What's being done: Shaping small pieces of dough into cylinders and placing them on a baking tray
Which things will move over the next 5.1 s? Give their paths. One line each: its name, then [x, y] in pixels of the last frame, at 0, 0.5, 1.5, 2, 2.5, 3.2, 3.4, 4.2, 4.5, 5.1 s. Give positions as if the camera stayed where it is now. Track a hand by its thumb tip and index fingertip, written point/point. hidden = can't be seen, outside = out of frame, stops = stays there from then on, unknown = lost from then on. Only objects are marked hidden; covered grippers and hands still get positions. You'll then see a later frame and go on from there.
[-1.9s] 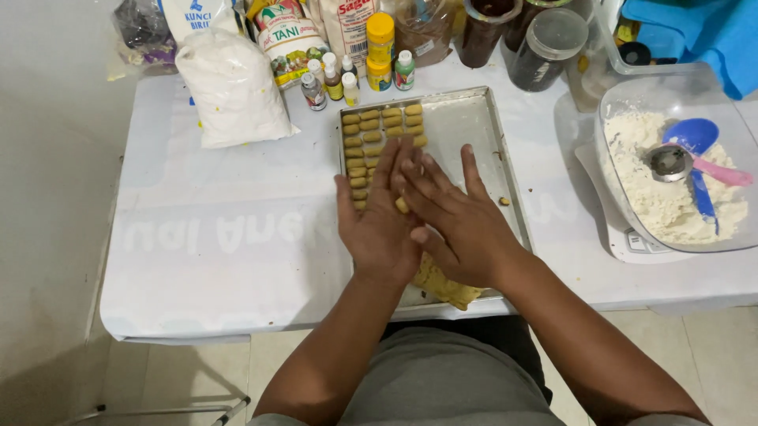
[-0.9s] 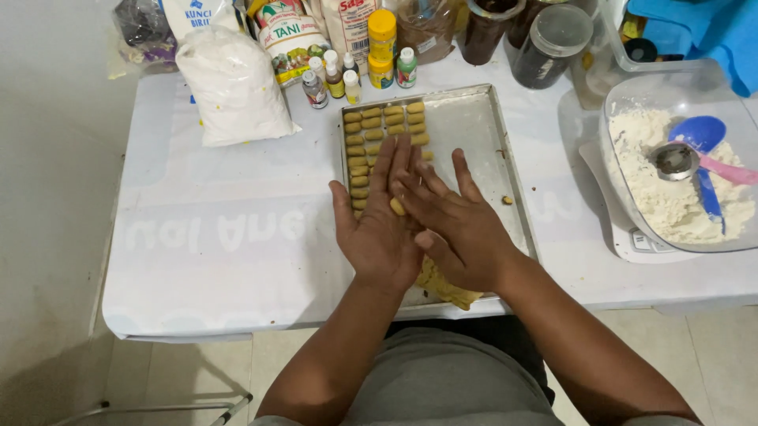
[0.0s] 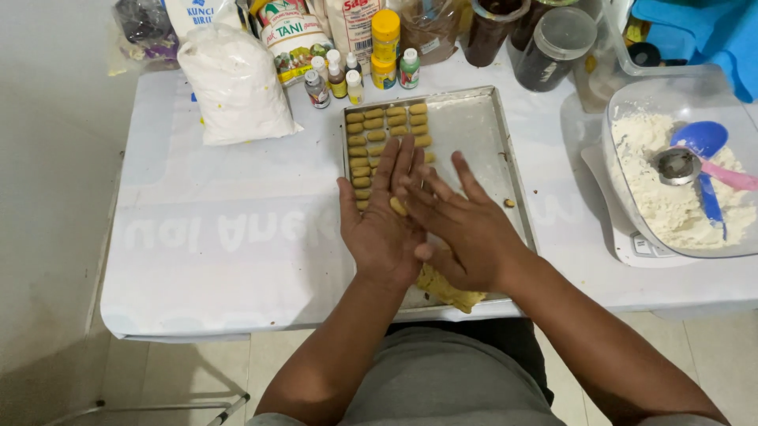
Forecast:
small yellow dough cylinder: [398, 206] [403, 203] [427, 170] stops
left hand: [339, 181]/[393, 141] [345, 178]/[404, 141] [270, 192]/[306, 155] [268, 190]/[306, 157] [275, 190]/[316, 159] stops
right hand: [409, 253]/[397, 197] [430, 224]/[415, 173] [436, 179]/[436, 167] [439, 178]/[434, 163] [471, 199]/[452, 186] [482, 277]/[452, 245] [472, 282]/[456, 249] [479, 255]/[469, 243] [487, 242]/[473, 242] [485, 256]/[479, 250]

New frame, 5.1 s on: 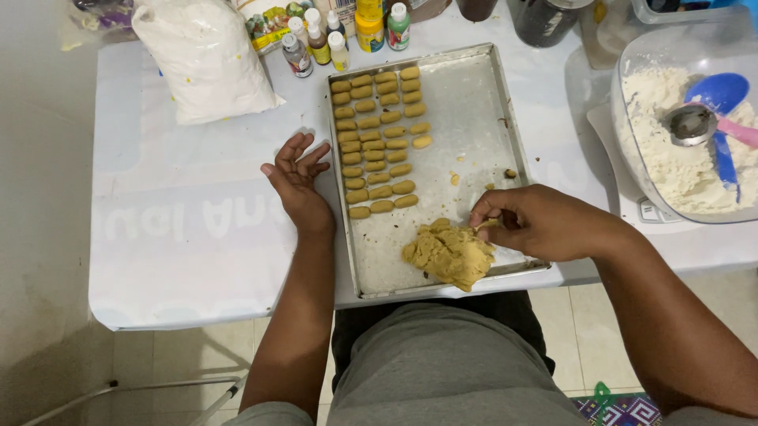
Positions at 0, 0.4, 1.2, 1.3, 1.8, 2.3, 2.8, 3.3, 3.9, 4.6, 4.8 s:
small yellow dough cylinder: [483, 226] [479, 224] [479, 187] [465, 174] [421, 175] [376, 175] hidden hidden [379, 193] [420, 154] [420, 153]
left hand: [260, 169]/[299, 138] [259, 168]/[300, 138] [273, 134]/[297, 113] [319, 127]/[344, 107] [338, 137]/[391, 105] [285, 152]/[340, 102] [310, 160]/[381, 113] [304, 162]/[372, 110] [311, 160]/[370, 108] [256, 172]/[302, 108] [247, 156]/[277, 116]
right hand: [484, 235]/[478, 227] [492, 237]/[471, 220] [483, 195]/[465, 181] [468, 190]/[454, 155] [383, 226]/[365, 169] [393, 223]/[375, 171] [378, 270]/[347, 205] [388, 249]/[366, 182] [407, 193]/[404, 169] [428, 164]/[428, 151] [434, 163]/[431, 153]

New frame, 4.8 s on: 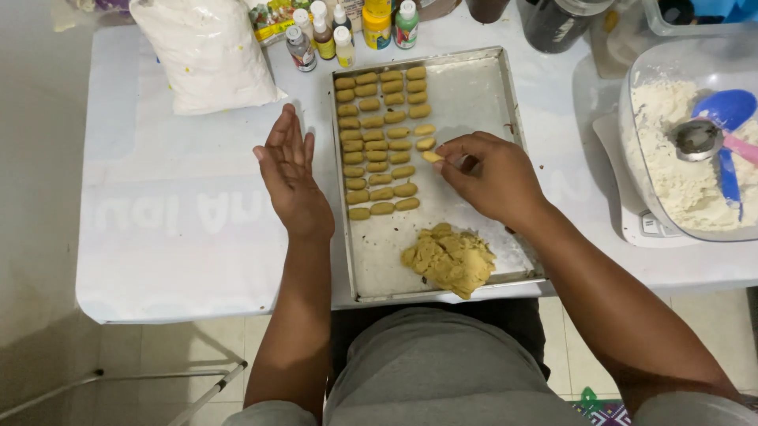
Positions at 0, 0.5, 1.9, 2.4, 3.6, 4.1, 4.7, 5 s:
small yellow dough cylinder: hidden hidden [485, 254] [492, 253] [473, 222] [441, 218] [399, 212] [398, 215]
left hand: [253, 152]/[286, 112] [282, 158]/[312, 133] [276, 162]/[305, 141] [266, 164]/[303, 142] [331, 162]/[359, 150] [349, 162]/[392, 147] [341, 153]/[387, 141] [341, 150]/[386, 138]
right hand: [445, 167]/[442, 157] [438, 171]/[434, 161] [492, 274]/[481, 247] [501, 266]/[493, 243] [483, 230]/[483, 206] [390, 269]/[375, 218] [413, 245]/[403, 223] [420, 264]/[400, 237]

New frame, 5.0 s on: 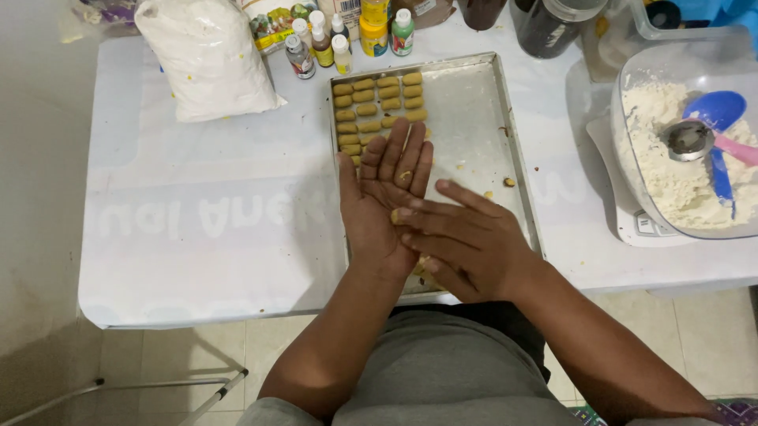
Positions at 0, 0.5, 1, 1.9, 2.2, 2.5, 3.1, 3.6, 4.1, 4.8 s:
small yellow dough cylinder: [398, 217] hidden hidden [391, 216] [404, 212] [417, 207] [424, 197] [428, 178] [433, 181] [426, 181]
left hand: [342, 153]/[385, 141] [346, 159]/[403, 127] [352, 168]/[419, 129] [327, 171]/[400, 124] [333, 171]/[404, 127] [356, 159]/[422, 131] [355, 153]/[422, 114] [262, 163]/[297, 123] [270, 175]/[306, 143] [415, 194]/[408, 173]
right hand: [420, 263]/[400, 238] [403, 292]/[381, 237] [428, 229]/[411, 187] [411, 278]/[394, 224] [407, 282]/[388, 228] [435, 229]/[430, 180] [424, 213]/[430, 190] [439, 189]/[430, 172] [448, 190]/[438, 175] [443, 184]/[435, 176]

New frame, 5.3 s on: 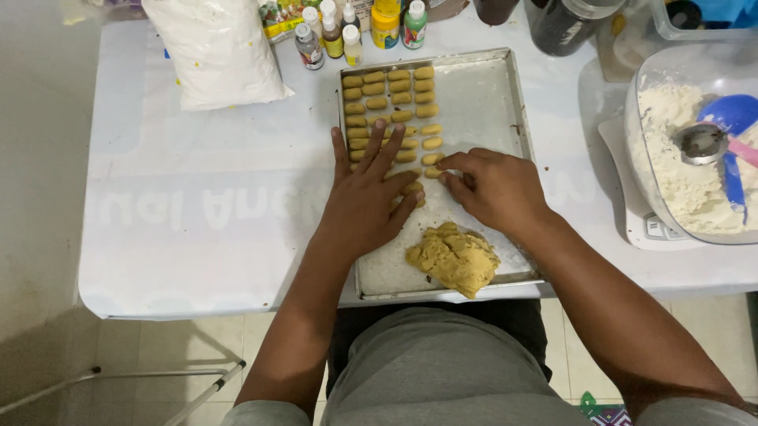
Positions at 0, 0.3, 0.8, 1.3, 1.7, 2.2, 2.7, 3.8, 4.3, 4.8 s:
small yellow dough piece: hidden hidden hidden hidden [454, 225] [466, 226] [470, 220] [463, 180] [467, 188] [456, 227]
left hand: [423, 191]/[416, 174] [419, 192]/[417, 174] [372, 180]/[376, 168] [351, 178]/[359, 168] [351, 179]/[357, 169] [352, 179]/[358, 171] stops
right hand: [447, 177]/[442, 169] [455, 170]/[444, 167] [477, 205]/[458, 200] [473, 222]/[443, 220] [470, 227]/[450, 225] [486, 229]/[463, 226] [475, 227]/[461, 222] [470, 181]/[462, 169] [466, 201]/[461, 187] [456, 230]/[451, 221]

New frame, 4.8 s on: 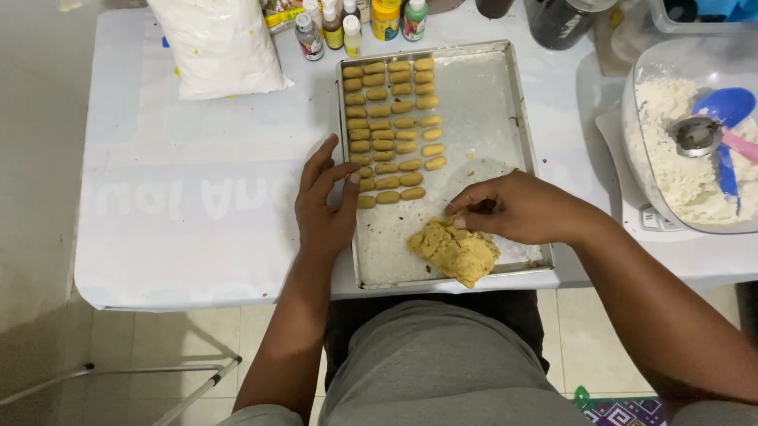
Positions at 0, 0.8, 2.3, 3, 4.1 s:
small yellow dough piece: [456, 219] [476, 171] [466, 164] [442, 175] hidden
left hand: [351, 176]/[358, 168] [351, 175]/[358, 167] [350, 175]/[357, 166] [380, 160]/[391, 143] [351, 140]/[415, 111]
right hand: [456, 222]/[450, 214] [476, 175]/[474, 167] [473, 163]/[468, 157] [435, 187]/[429, 168] [410, 219]/[404, 160]

